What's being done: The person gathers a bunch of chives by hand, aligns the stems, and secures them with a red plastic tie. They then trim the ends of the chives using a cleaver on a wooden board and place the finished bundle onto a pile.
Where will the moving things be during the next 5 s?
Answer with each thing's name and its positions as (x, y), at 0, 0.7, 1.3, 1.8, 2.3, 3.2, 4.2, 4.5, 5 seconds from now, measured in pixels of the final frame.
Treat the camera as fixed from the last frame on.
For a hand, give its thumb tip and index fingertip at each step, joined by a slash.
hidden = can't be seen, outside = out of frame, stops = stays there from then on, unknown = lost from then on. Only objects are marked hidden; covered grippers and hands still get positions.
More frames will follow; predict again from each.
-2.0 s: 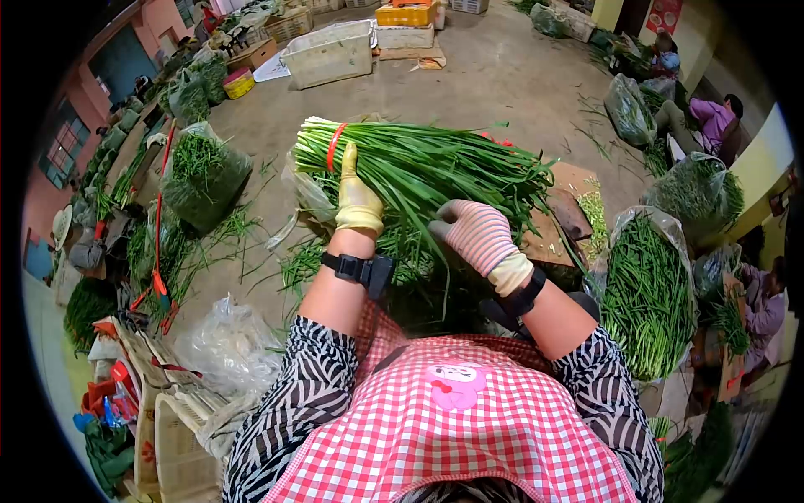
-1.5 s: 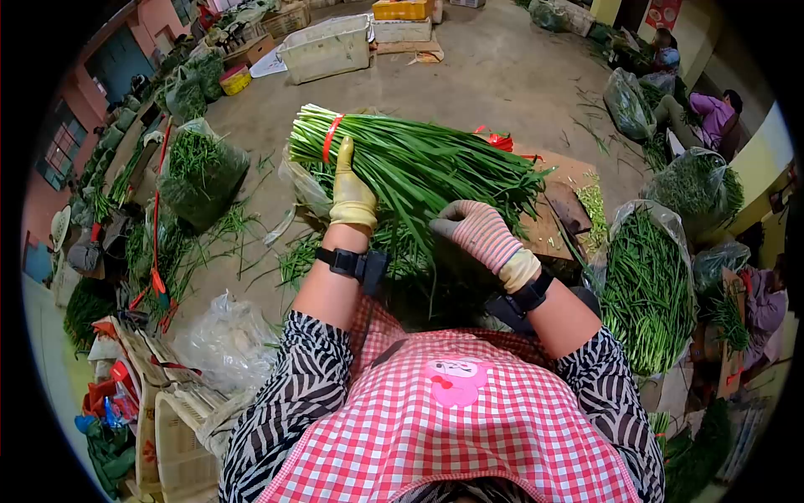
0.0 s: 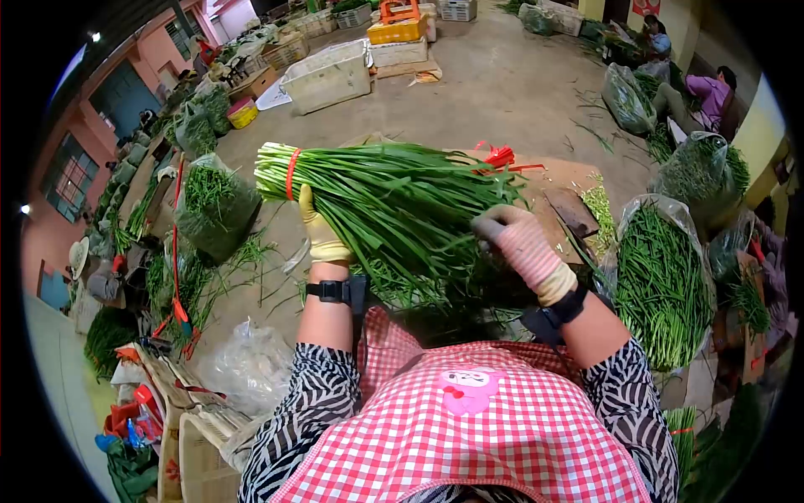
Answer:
chive bundle with red band: (387, 199) (460, 218) (688, 245) (673, 489) (598, 462) (611, 426) stops
left hand: (301, 186)/(338, 165) (438, 203)/(439, 167) (714, 291)/(727, 222) (613, 267)/(629, 256) (549, 267)/(566, 253) (480, 248)/(488, 233) (440, 241)/(443, 236) (474, 220)/(477, 212) (424, 243)/(412, 243)
right hand: (478, 225)/(478, 233) (510, 210)/(527, 168) (714, 325)/(731, 285) (649, 502)/(660, 491) (586, 465)/(594, 461) (572, 382)/(572, 386) (577, 362)/(579, 361) (606, 327)/(602, 317) (522, 177)/(515, 172)

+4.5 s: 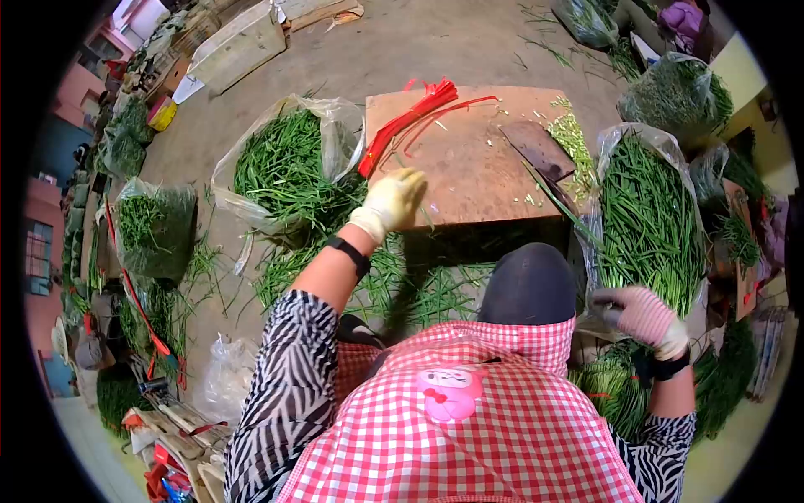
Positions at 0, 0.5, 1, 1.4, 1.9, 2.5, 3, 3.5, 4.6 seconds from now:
single red plastic tie: hidden hidden (410, 142) (425, 150) (461, 176) (462, 175) (484, 176) (513, 179) (513, 179)
left hand: (420, 187)/(422, 175) (364, 230)/(350, 231) (396, 182)/(398, 162) (404, 176)/(404, 164) (441, 191)/(432, 159) (438, 203)/(434, 170) (524, 187)/(545, 166) (628, 291)/(677, 283) (656, 295)/(670, 295)
right hand: (604, 314)/(597, 296) (475, 118)/(464, 111) (435, 123)/(433, 122) (447, 138)/(449, 136) (444, 178)/(443, 174) (689, 201)/(681, 191) (679, 298)/(680, 296) (666, 320)/(669, 311) (667, 322)/(680, 315)

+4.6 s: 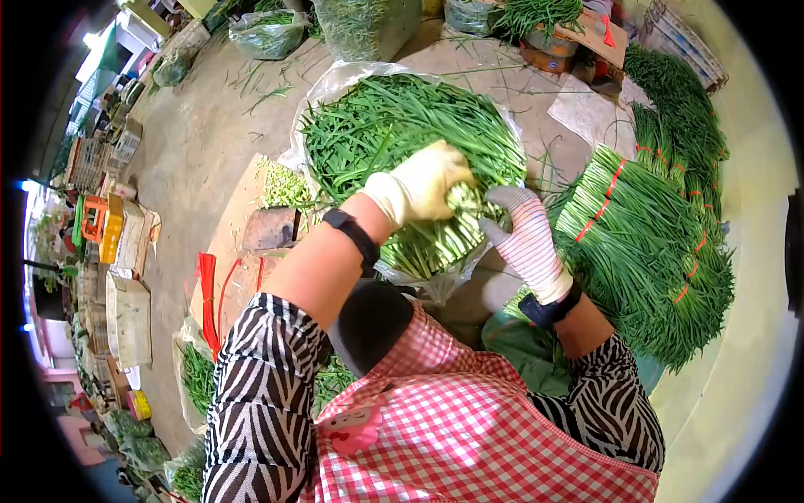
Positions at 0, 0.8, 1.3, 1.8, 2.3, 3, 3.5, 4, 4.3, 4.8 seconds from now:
loose bunch of chives: (446, 189) (440, 177) (423, 168) (423, 167) (424, 163) (161, 280) (214, 352) (262, 328) (274, 328) (272, 334)
heap of chive scraps: (313, 394) (313, 394) (313, 394) (313, 394) (313, 394) (313, 394) (313, 394) (313, 394) (358, 379) (273, 392)
left hand: (448, 211)/(467, 188) (449, 194)/(462, 168) (441, 171)/(443, 156) (434, 165)/(441, 154) (436, 160)/(442, 148) (86, 254)/(97, 247) (141, 322)/(128, 299) (267, 392)/(267, 386) (402, 402)/(407, 395) (278, 412)/(276, 405)
right hand: (484, 222)/(492, 196) (462, 185)/(467, 161) (466, 196)/(484, 164) (454, 215)/(459, 205) (433, 202)/(455, 159) (392, 220)/(400, 179) (156, 347)/(157, 338) (150, 280)/(158, 279) (148, 278)/(148, 263) (158, 292)/(174, 268)

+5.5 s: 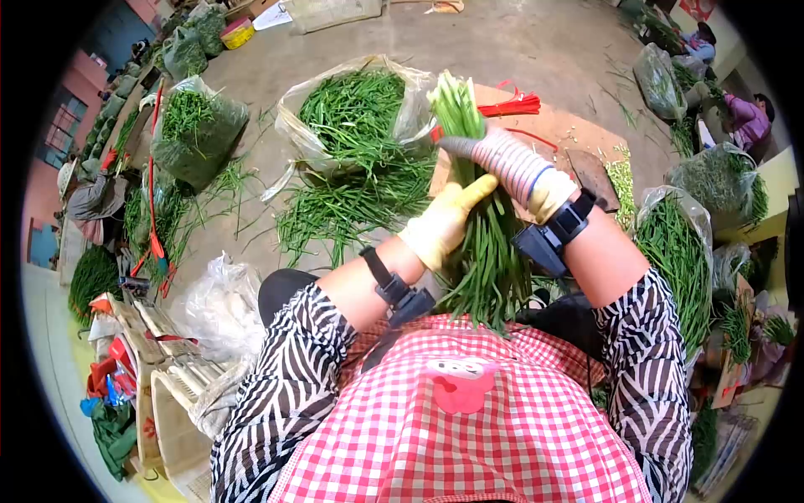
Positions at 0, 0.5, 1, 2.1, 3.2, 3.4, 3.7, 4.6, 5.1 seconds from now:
loose bunch of chives: (484, 214) (463, 286) (481, 300) (395, 186) (433, 191) (412, 177) (436, 183) (443, 190) (440, 184)
left hand: (495, 180)/(496, 158) (447, 232)/(464, 243) (461, 255)/(474, 289) (409, 215)/(416, 199) (428, 248)/(435, 238) (420, 233)/(428, 219) (427, 245)/(432, 232) (432, 255)/(442, 241) (424, 250)/(437, 236)
right hand: (446, 140)/(442, 137) (444, 279)/(457, 243) (453, 264)/(458, 277) (455, 168)/(450, 146) (579, 121)/(575, 122) (550, 213)/(546, 183) (503, 153)/(522, 95) (495, 151)/(509, 91) (527, 125)/(524, 100)

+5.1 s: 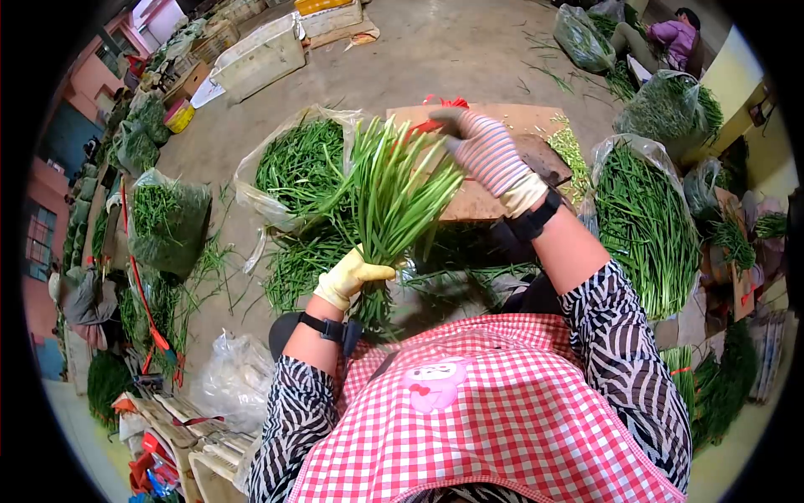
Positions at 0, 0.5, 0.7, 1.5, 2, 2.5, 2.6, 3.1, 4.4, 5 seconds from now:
loose bunch of chives: (389, 214) (358, 211) (371, 210) (370, 207) (364, 211) (375, 216) (372, 215) (375, 214) (393, 218) (392, 219)
left hand: (394, 276)/(401, 260) (373, 261)/(378, 245) (388, 266)/(393, 245) (385, 261)/(390, 236) (375, 261)/(384, 248) (380, 271)/(391, 258) (379, 272)/(392, 260) (379, 273)/(396, 263) (403, 278)/(411, 258) (400, 275)/(409, 255)
right hand: (446, 136)/(437, 114) (495, 198)/(487, 175) (433, 149)/(438, 124) (457, 200)/(453, 187) (466, 154)/(459, 165) (413, 184)/(407, 170) (415, 184)/(411, 177) (411, 180)/(411, 183) (412, 186)/(419, 137) (402, 187)/(411, 163)

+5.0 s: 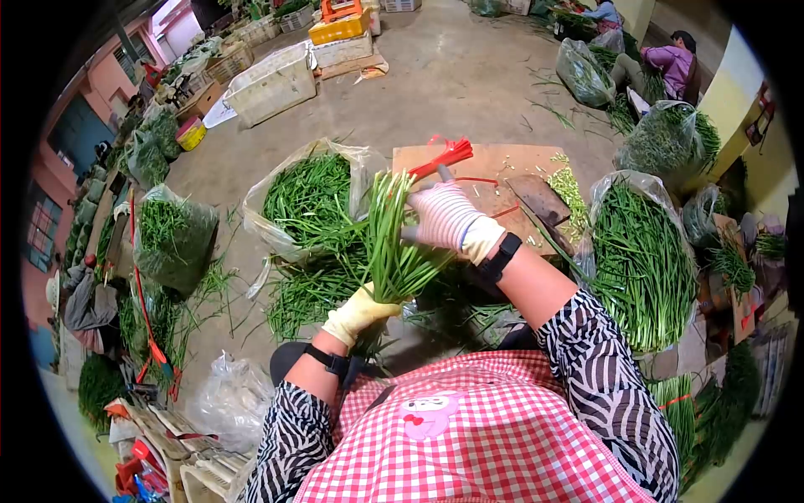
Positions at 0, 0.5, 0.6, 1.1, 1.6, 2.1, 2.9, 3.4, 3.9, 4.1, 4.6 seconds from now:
loose bunch of chives: (396, 258) (396, 263) (387, 257) (395, 256) (394, 256) (409, 266) (397, 256) (405, 263) (356, 236) (368, 200) (424, 225)
left hand: (401, 312)/(410, 293) (394, 321)/(403, 304) (387, 317)/(395, 301) (386, 314)/(393, 297) (385, 314)/(394, 293) (393, 317)/(401, 300) (386, 312)/(393, 292) (389, 318)/(401, 296) (363, 290)/(366, 267) (375, 248)/(369, 220) (399, 255)/(376, 222)
right hand: (406, 228)/(415, 205) (464, 168)/(464, 161) (493, 163)/(492, 159) (439, 203)/(436, 193) (472, 211)/(463, 204) (436, 228)/(436, 210) (505, 233)/(488, 199) (430, 217)/(420, 188) (498, 252)/(484, 231) (412, 246)/(403, 219) (405, 223)/(400, 223)

